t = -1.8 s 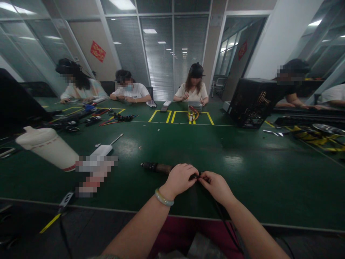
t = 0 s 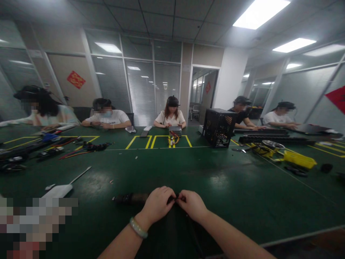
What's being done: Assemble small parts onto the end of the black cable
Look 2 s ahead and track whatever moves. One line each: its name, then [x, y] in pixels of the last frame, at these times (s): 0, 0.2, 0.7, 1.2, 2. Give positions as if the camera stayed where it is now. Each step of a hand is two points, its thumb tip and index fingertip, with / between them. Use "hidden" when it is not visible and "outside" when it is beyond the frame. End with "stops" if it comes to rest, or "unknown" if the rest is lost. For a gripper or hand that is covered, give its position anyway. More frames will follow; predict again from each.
black corded wand-shaped tool: [147, 199] [148, 192] [148, 190] [149, 190] [146, 191]
left hand: [172, 200]/[175, 199] [172, 192]/[174, 191] [171, 187]/[173, 185] [170, 186]/[173, 186] [171, 189]/[173, 188]
right hand: [179, 201]/[179, 202] [178, 192]/[178, 193] [177, 188]/[178, 188] stops

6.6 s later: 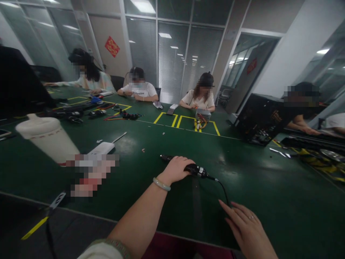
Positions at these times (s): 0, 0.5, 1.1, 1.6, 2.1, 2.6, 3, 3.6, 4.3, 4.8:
black corded wand-shaped tool: [182, 165] [172, 157] [173, 159] [176, 161] stops
left hand: [192, 172]/[195, 165] [182, 163]/[184, 155] [193, 168]/[194, 162] [196, 167]/[196, 166] stops
right hand: [229, 220]/[221, 203] [210, 181]/[217, 160] [200, 180]/[206, 162] [203, 170]/[205, 165] [204, 171]/[205, 172] [205, 167]/[204, 167] [205, 172]/[205, 171] [202, 172]/[202, 171] stops

